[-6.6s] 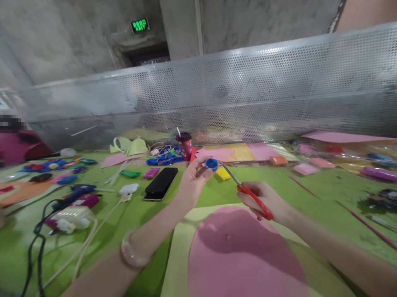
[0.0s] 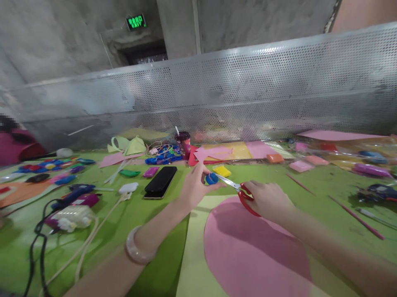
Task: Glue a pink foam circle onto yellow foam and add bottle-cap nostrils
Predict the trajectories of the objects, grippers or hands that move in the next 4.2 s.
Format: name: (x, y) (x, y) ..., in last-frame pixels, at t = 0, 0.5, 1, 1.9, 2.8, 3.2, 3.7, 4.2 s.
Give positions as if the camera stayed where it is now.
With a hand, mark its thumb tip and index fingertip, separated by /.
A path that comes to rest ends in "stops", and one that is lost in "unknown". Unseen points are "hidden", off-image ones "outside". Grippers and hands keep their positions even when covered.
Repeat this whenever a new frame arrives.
red-handled scissors: (242, 191) (249, 197) (252, 194) (245, 189) (246, 191) stops
left hand: (224, 184)/(208, 176) (222, 183)/(208, 172) (224, 183)/(214, 172) (223, 182)/(212, 174) (223, 182)/(214, 172) (224, 181)/(214, 173) stops
right hand: (245, 191)/(249, 196) (243, 202)/(254, 208) (243, 198)/(260, 208) (249, 188)/(254, 193) (249, 191)/(257, 200) stops

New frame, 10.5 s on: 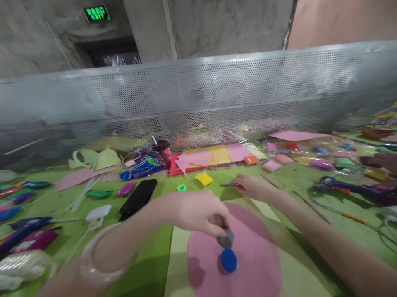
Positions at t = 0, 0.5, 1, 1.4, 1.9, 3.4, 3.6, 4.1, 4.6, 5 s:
red-handled scissors: (236, 185) (236, 184) (240, 184) (241, 183) (238, 172) (226, 190) stops
small blue bottle cap: hidden hidden (212, 213) (214, 213) (212, 213) (201, 197) (200, 198) (199, 194) stops
gray bottle cap: (225, 238) (254, 247) stops
left hand: (222, 233)/(231, 237) (242, 226)/(245, 223) (219, 223)/(222, 211) (216, 222)/(223, 211) (216, 222)/(222, 210) (202, 180)/(206, 203) (202, 184)/(203, 203) (201, 183)/(202, 200) stops
right hand: (236, 185)/(232, 185) (239, 183)/(236, 184) (242, 183)/(238, 184) (243, 185)/(240, 183) (242, 177)/(236, 171) (230, 189)/(228, 187) (231, 191)/(228, 188) stops

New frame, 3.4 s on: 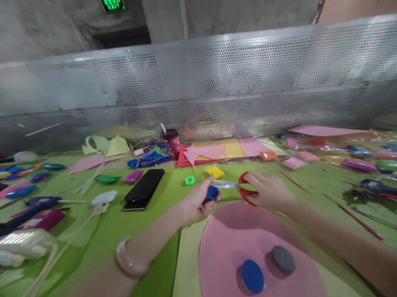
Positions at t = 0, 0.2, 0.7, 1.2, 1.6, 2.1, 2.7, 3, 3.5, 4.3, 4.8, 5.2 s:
red-handled scissors: (241, 186) (241, 188) (239, 188) (240, 191) (240, 189) (239, 190) (242, 197) (246, 200) (240, 192) (241, 193) (249, 202) (259, 174)
small blue bottle cap: (213, 192) (212, 193) (211, 189) (210, 189) (209, 189) (209, 189) (207, 190) (207, 189) (209, 189) (209, 189) (207, 189) (198, 186)
left hand: (213, 174)/(218, 199) (213, 178)/(215, 199) (212, 177)/(214, 195) (211, 176)/(213, 195) (210, 176)/(212, 195) (210, 176)/(213, 195) (213, 176)/(209, 196) (216, 179)/(209, 199) (212, 179)/(210, 195) (211, 179)/(210, 196) (214, 175)/(209, 197) (207, 173)/(198, 188)
right hand: (246, 186)/(243, 184) (246, 189)/(244, 185) (244, 187)/(243, 186) (244, 190)/(243, 189) (244, 189)/(243, 186) (243, 189)/(244, 189) (246, 196)/(248, 204) (240, 204)/(246, 209) (246, 192)/(245, 193) (245, 190)/(246, 191) (241, 207)/(247, 214) (253, 179)/(258, 177)

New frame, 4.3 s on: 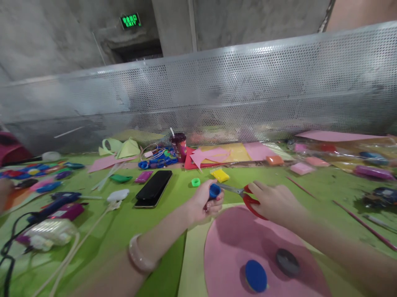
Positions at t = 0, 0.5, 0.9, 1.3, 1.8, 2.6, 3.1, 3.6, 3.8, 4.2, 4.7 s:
red-handled scissors: (246, 196) (253, 204) (264, 178) (254, 187) (253, 182) (260, 184) (257, 181) (259, 178) (253, 178) (255, 186) (258, 192)
small blue bottle cap: (214, 191) (212, 190) (204, 187) (216, 201) (216, 201) (216, 198) (211, 194) (206, 190) (206, 190) hidden hidden
yellow foam sheet with pink circle: (261, 256) (261, 256) (261, 256) (261, 256) (261, 256) (261, 256) (261, 256) (261, 256) (261, 256) (256, 257) (249, 250)
left hand: (216, 181)/(215, 197) (219, 177)/(215, 197) (213, 176)/(204, 189) (226, 191)/(218, 189) (223, 182)/(219, 188) (221, 202)/(220, 193) (222, 204)/(219, 196) (237, 225)/(236, 197) (234, 217)/(233, 198) (227, 218)/(230, 212) (227, 222)/(220, 198)
right hand: (250, 193)/(251, 195) (245, 209)/(251, 216) (258, 183)/(263, 181) (259, 191)/(253, 183) (257, 183)/(254, 178) (265, 188)/(260, 187) (262, 184)/(259, 182) (262, 181)/(259, 178) (252, 179)/(249, 181) (246, 188)/(252, 189) (262, 193)/(258, 195)

